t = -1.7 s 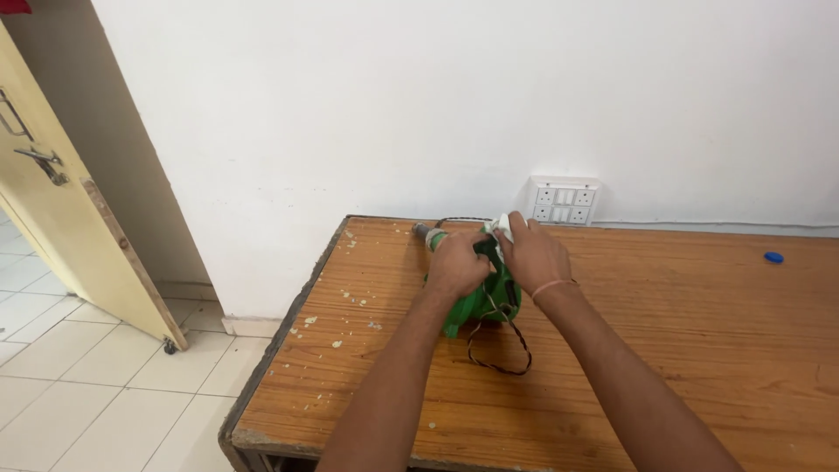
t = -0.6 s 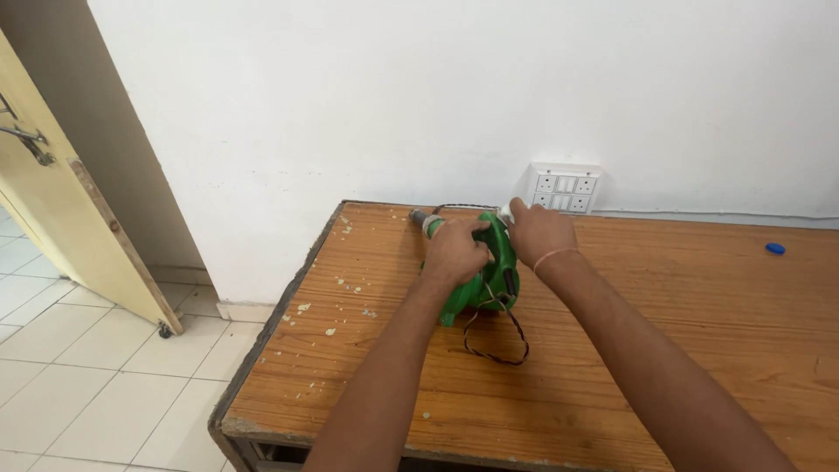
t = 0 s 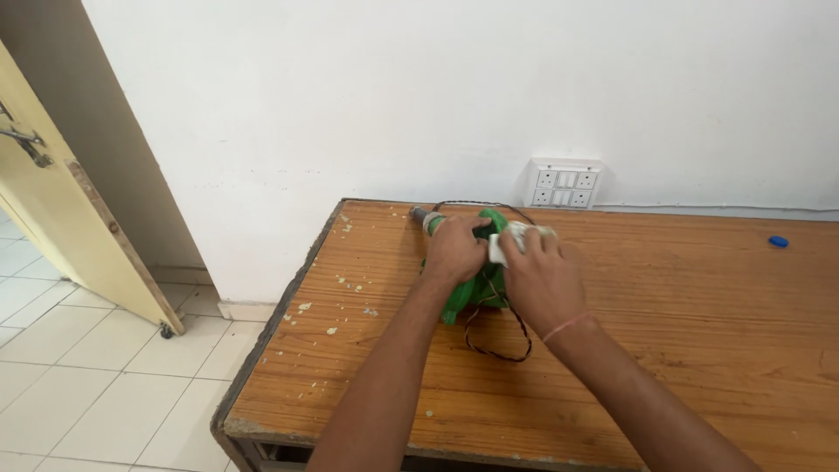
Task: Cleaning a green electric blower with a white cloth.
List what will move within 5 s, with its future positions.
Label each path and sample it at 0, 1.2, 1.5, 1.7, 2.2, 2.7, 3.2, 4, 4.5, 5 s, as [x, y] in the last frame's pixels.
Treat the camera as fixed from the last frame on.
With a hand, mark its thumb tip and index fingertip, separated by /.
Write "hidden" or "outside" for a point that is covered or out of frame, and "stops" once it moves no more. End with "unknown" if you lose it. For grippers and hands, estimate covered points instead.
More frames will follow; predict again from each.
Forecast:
white cloth: [511, 241] [499, 232] [500, 214] [511, 226] [498, 231] [505, 225] [498, 234] [528, 261] [524, 244] [526, 276]
right hand: [508, 263]/[517, 238] [511, 243]/[500, 223] [516, 225]/[506, 205] [522, 236]/[518, 224] [497, 246]/[502, 215] [512, 232]/[517, 222] [509, 241]/[498, 216] [522, 267]/[520, 257] [520, 255]/[522, 248] [521, 288]/[529, 278]

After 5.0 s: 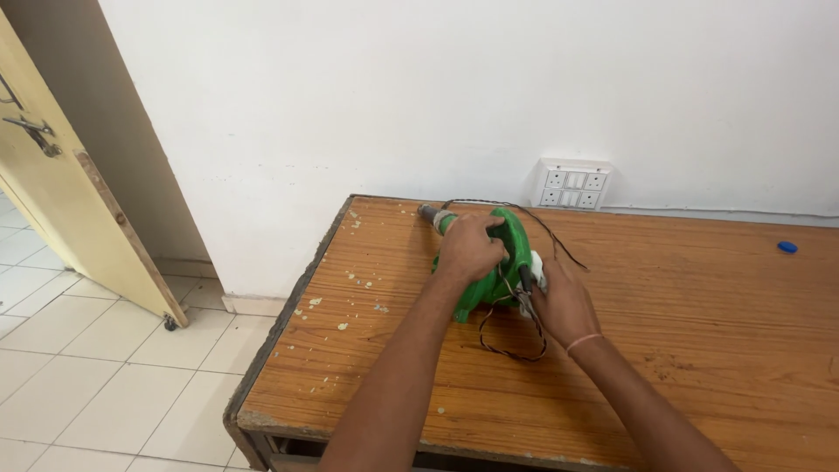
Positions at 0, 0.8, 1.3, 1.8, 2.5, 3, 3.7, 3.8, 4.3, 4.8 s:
white cloth: [536, 274] [531, 263] [511, 240] [508, 215] [509, 224] [533, 230] [543, 261] [543, 254] [555, 267] [515, 215]
right hand: [531, 287]/[539, 276] [523, 279]/[538, 264] [525, 255]/[526, 225] [521, 224]/[512, 214] [522, 229]/[517, 215] [526, 244]/[517, 233] [538, 273]/[536, 257] [540, 268]/[539, 251] [557, 280]/[562, 265] [521, 221]/[517, 208]

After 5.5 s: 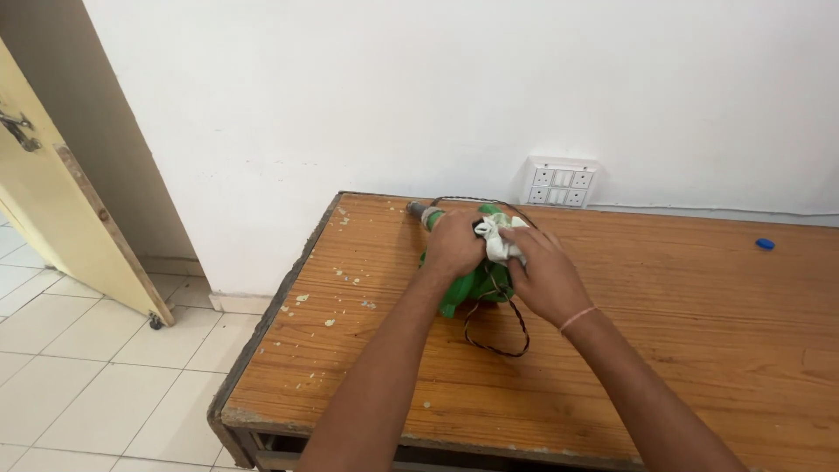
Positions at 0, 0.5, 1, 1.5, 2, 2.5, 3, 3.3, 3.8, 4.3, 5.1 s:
white cloth: [501, 237] [489, 211] [496, 225] [493, 220] [504, 200] [522, 257] [517, 234] [517, 239] [518, 249] [518, 259] [517, 265]
left hand: [499, 232]/[491, 224] [485, 239]/[486, 228] stops
right hand: [510, 261]/[500, 235] [504, 213]/[493, 198] [506, 238]/[507, 230] [507, 225]/[503, 212] [510, 208]/[507, 202] [523, 270]/[519, 257] [515, 243]/[513, 237] [500, 239]/[493, 242] [502, 244]/[497, 233] [517, 273]/[517, 258] [501, 247]/[496, 246]

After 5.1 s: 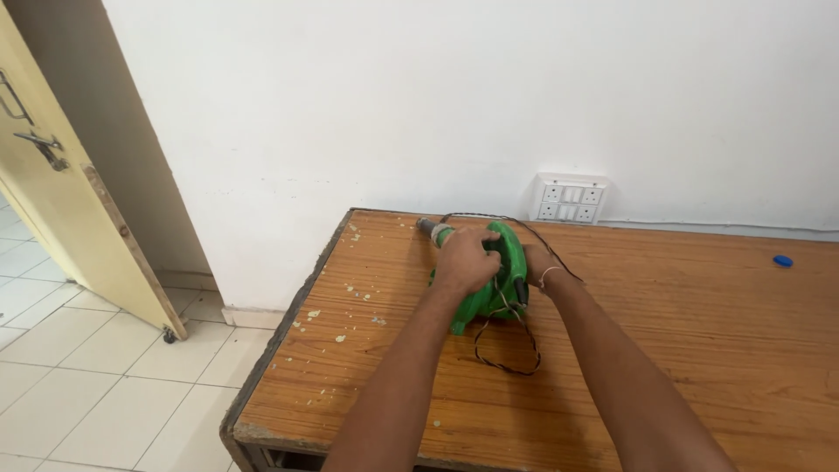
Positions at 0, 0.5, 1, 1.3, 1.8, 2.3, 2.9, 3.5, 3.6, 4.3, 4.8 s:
white cloth: [524, 282] [523, 286] [516, 237] [494, 215] [502, 236] [501, 242] [520, 239] [524, 281] [525, 280] hidden hidden
right hand: [508, 263]/[503, 262] [524, 285]/[530, 269] [520, 248]/[524, 229] [508, 222]/[497, 212] [518, 250]/[505, 239] [512, 257]/[506, 238] [517, 242]/[510, 236] [528, 301]/[526, 286] [524, 310]/[526, 279] [511, 264]/[507, 276] [519, 278]/[518, 265]

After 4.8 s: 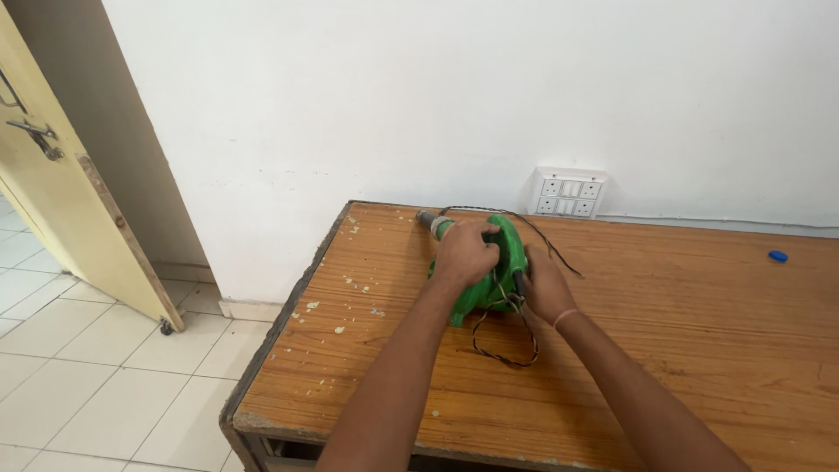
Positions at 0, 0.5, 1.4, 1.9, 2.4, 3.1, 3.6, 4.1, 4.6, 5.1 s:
green electric blower: [486, 271] [486, 271] [484, 271] [484, 273] [456, 272] [460, 273] [458, 274] [465, 270] stops
white cloth: hidden [525, 262] [506, 226] [537, 274] [520, 301] [497, 310] [491, 308] [474, 306] [459, 300] [487, 314]
left hand: [492, 247]/[494, 228] [496, 251]/[495, 230] [492, 249]/[496, 232] [495, 259]/[494, 231] [464, 254]/[439, 243] [454, 256]/[444, 237] [453, 257]/[445, 238] [498, 245]/[470, 230] [507, 272]/[479, 237] [509, 266]/[479, 234]
right hand: [517, 271]/[517, 258] [526, 270]/[532, 253] [510, 238]/[515, 225] [534, 273]/[536, 255] [526, 282]/[522, 277] [497, 306]/[501, 289] [489, 307]/[488, 289] [476, 325]/[471, 302] [471, 314]/[473, 284] [490, 296]/[484, 289]

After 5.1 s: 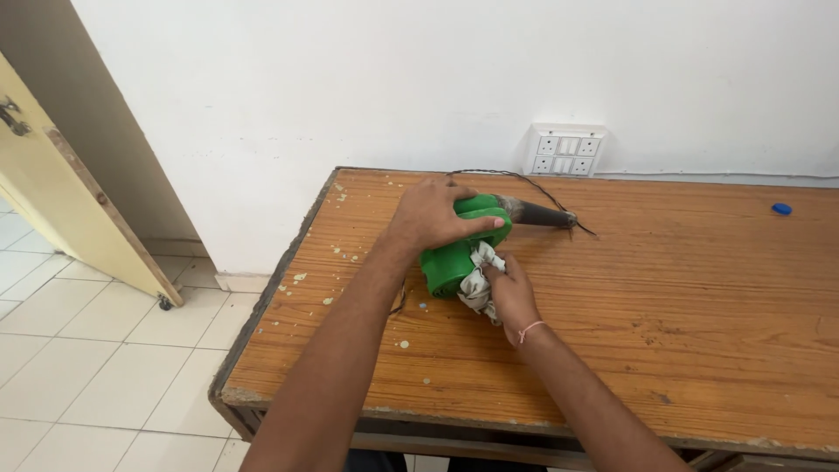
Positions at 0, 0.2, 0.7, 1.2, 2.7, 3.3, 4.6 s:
white cloth: [481, 279] [453, 267] [479, 272] [462, 263] [486, 288] [495, 264] [496, 194]
left hand: [502, 229]/[471, 197] [499, 230]/[471, 201] [502, 228]/[471, 197] [501, 225]/[471, 197] [497, 227]/[466, 196] [498, 226]/[470, 196] [476, 239]/[476, 197]
right hand: [484, 261]/[478, 255] [465, 273]/[465, 252] [483, 261]/[487, 251] [456, 294]/[451, 267] [495, 268]/[481, 265] [508, 229]/[480, 230] [497, 204]/[498, 182]

